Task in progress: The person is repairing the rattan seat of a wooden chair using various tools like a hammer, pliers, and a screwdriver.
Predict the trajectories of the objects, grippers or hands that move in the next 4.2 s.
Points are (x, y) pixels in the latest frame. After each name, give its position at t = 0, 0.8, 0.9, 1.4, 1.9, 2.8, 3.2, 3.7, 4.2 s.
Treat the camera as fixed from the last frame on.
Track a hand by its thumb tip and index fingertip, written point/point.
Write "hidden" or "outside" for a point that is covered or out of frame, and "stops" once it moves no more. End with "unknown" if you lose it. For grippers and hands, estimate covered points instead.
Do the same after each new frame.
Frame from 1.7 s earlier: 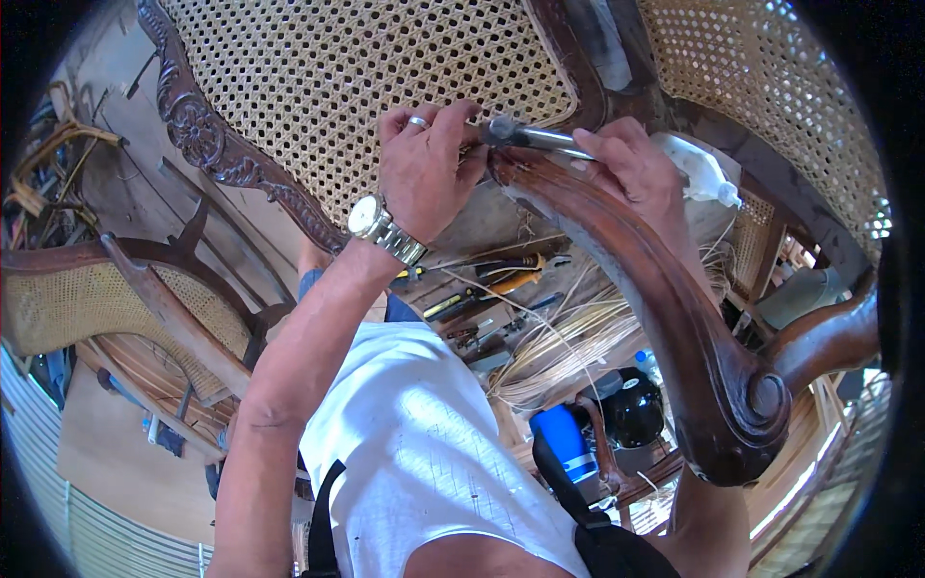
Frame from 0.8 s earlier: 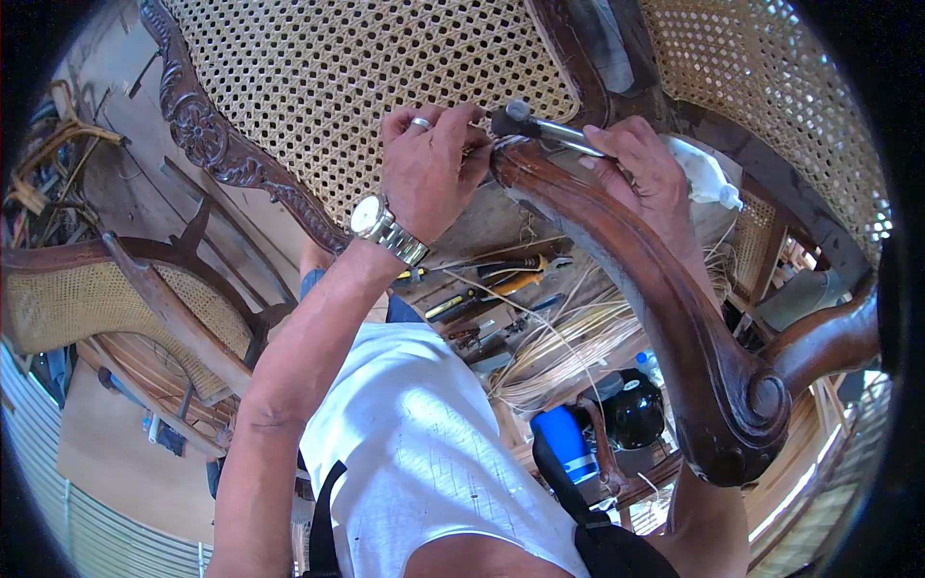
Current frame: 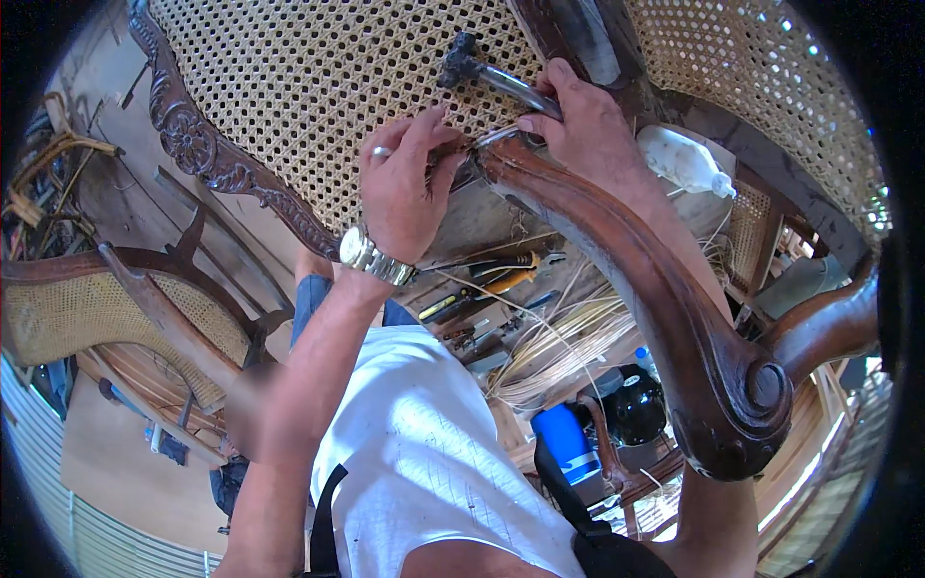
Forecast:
small metal hammer: (509, 85) (509, 83) (512, 84) (542, 105) (532, 110) (522, 111) (501, 122) (511, 127) (517, 122)
left hand: (450, 155)/(448, 116) (439, 196)/(469, 150) (430, 199)/(469, 150) (414, 179)/(469, 145) (432, 194)/(464, 142) (430, 208)/(464, 144) stops
right hand: (527, 119)/(542, 85) (527, 119)/(542, 88) (532, 116)/(543, 90) (586, 132)/(573, 105) (581, 129)/(562, 104) (582, 145)/(553, 114) (568, 150)/(538, 119) (577, 145)/(541, 116) (582, 149)/(548, 119)

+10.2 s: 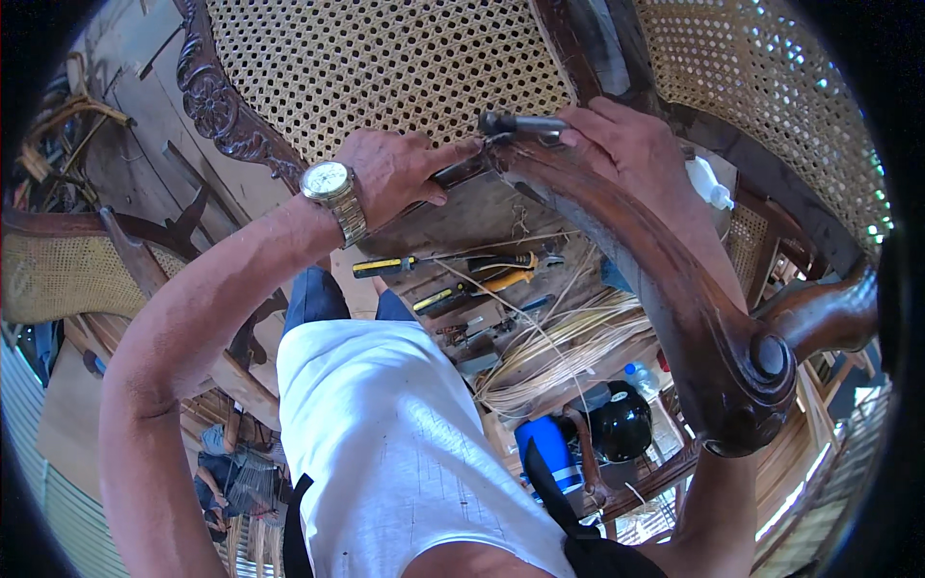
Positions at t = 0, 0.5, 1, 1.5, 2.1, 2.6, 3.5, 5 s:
right hand: (568, 139)/(566, 118) (572, 134)/(570, 112) (571, 132)/(568, 110) (573, 133)/(566, 112) (570, 136)/(564, 112) (576, 120)/(570, 100) stops

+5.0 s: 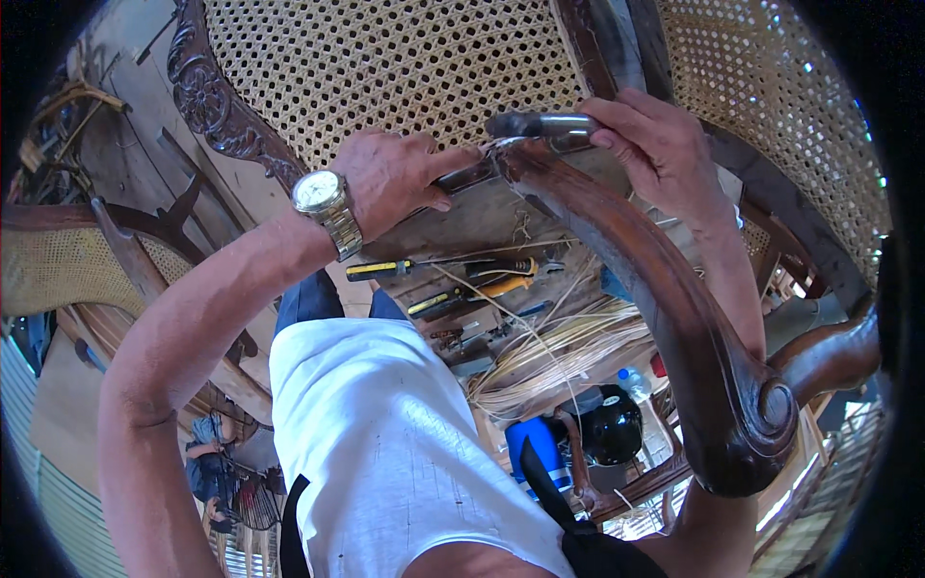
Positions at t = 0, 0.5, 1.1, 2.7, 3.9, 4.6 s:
small metal hammer: (556, 126) (557, 128) (554, 133) (643, 180) (565, 111) (556, 118)
right hand: (591, 135)/(584, 108) (588, 135)/(580, 110) (590, 138)/(582, 111) (649, 187)/(645, 176) (598, 123)/(584, 97) (596, 136)/(585, 111)

